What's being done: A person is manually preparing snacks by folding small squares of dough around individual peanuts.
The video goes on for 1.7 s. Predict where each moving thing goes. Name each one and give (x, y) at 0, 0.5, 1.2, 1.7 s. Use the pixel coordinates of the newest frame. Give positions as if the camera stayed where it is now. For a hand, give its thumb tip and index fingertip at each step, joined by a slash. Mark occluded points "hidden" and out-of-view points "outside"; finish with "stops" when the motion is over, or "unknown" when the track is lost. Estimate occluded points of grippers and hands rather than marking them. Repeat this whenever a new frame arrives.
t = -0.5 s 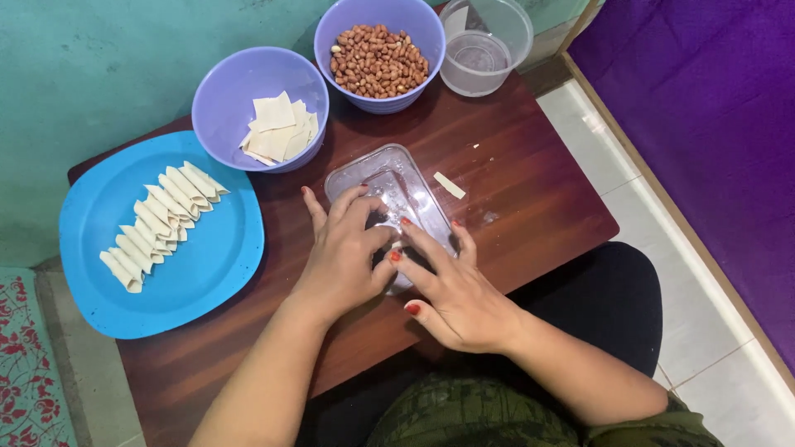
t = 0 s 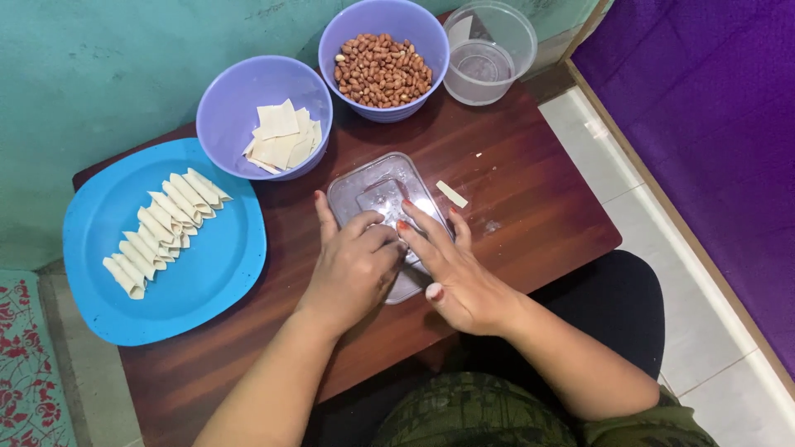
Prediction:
left hand: (399, 251)/(401, 247) (403, 244)/(400, 237) (398, 235)/(395, 228) (402, 254)/(399, 245)
right hand: (438, 296)/(397, 227) (416, 244)/(414, 236) (413, 233)/(412, 226) (415, 246)/(416, 241)

